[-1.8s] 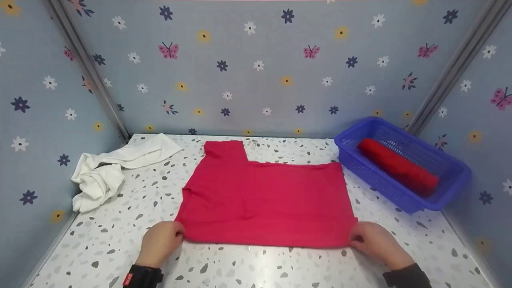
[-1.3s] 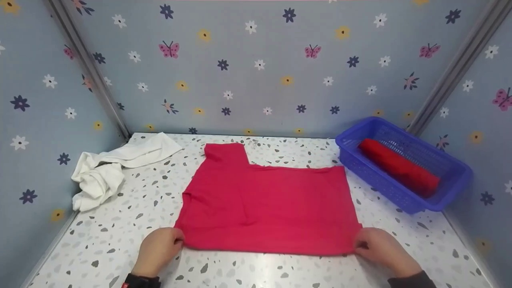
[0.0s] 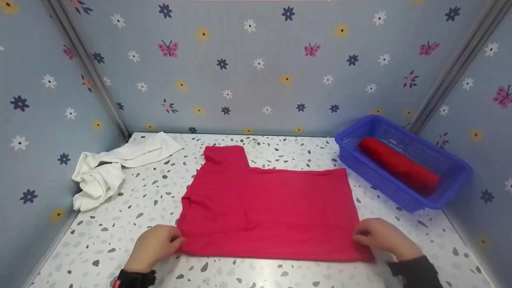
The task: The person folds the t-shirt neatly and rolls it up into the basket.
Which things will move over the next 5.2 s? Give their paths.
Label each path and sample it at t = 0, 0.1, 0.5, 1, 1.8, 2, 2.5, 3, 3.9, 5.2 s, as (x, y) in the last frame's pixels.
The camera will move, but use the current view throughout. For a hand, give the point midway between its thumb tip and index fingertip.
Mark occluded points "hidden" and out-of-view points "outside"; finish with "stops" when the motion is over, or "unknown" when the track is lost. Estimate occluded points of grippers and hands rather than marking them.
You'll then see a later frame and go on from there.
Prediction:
left hand: (176, 240) (178, 233) (185, 204) (191, 185) (189, 171) (190, 172) (194, 173) (197, 174) (213, 194) (204, 191)
right hand: (348, 236) (346, 224) (341, 191) (341, 177) (336, 172) (336, 172) (336, 169) (338, 168) (331, 174) (342, 170)

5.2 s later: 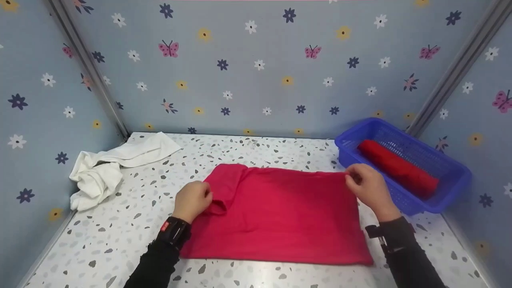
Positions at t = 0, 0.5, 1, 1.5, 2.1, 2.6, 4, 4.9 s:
left hand: (202, 192) (186, 185) (188, 190) (189, 191) (187, 179) (186, 156) (200, 130) (189, 135)

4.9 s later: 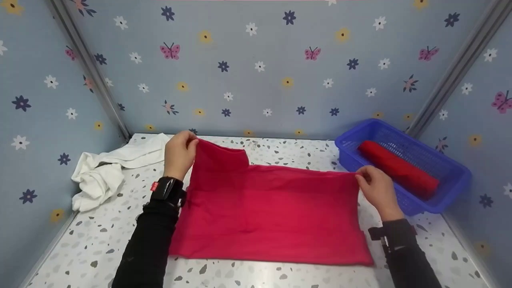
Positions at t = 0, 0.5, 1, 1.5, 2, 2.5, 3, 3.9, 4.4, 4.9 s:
pink-red t-shirt: (269, 210) (269, 213) (269, 218) (269, 223) (269, 226) stops
left hand: (191, 136) (185, 146) (180, 155) (180, 167) (179, 187) (179, 203) (178, 218) (178, 245) (181, 249) (183, 246)
right hand: (351, 171) (352, 177) (354, 180) (355, 183) (356, 186) (356, 186) (356, 188) (354, 202) (353, 211) (353, 214)

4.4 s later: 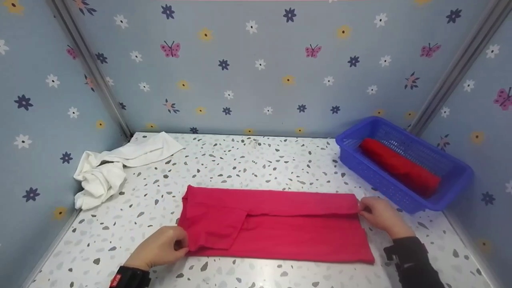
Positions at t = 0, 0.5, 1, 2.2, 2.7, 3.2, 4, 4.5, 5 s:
pink-red t-shirt: (271, 225) (271, 225) (271, 225) (271, 224) (271, 224) (270, 224) (270, 224) (270, 216) (273, 202)
left hand: (182, 246) (184, 243) (189, 244) (210, 237) (214, 244) (214, 241) (214, 237) (216, 222) (219, 203)
right hand: (354, 209) (353, 212) (353, 214) (333, 222) (327, 241) (328, 245) (327, 242) (324, 236) (320, 226)

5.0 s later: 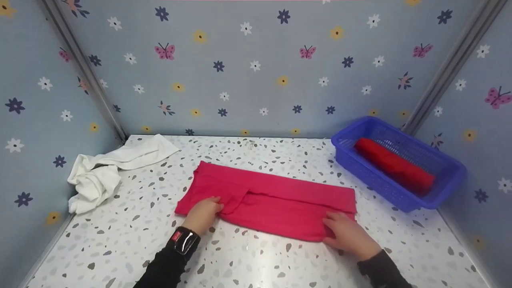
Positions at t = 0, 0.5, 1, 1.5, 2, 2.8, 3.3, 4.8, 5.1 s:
pink-red t-shirt: (270, 203) (271, 195) stops
left hand: (216, 205) (219, 193) (219, 186) (221, 182) (224, 190) (223, 190) (225, 190) (240, 197) (238, 194)
right hand: (317, 226) (316, 220) (314, 218) (313, 219) (313, 219) (314, 219) (321, 199) (328, 198) (328, 202)

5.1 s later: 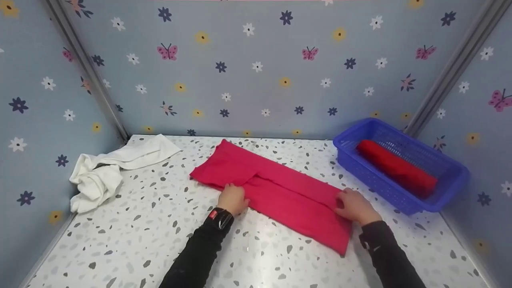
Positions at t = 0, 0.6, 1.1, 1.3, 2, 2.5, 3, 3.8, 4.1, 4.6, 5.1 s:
left hand: (239, 194) (234, 190) (234, 186) (234, 185) (241, 196) (262, 212) (271, 221) (262, 215) (259, 206) (257, 196) (256, 194)
right hand: (329, 203) (327, 215) (327, 217) (326, 217) (318, 202) (300, 187) (294, 185) (298, 189) (296, 194) (287, 207) (280, 217)

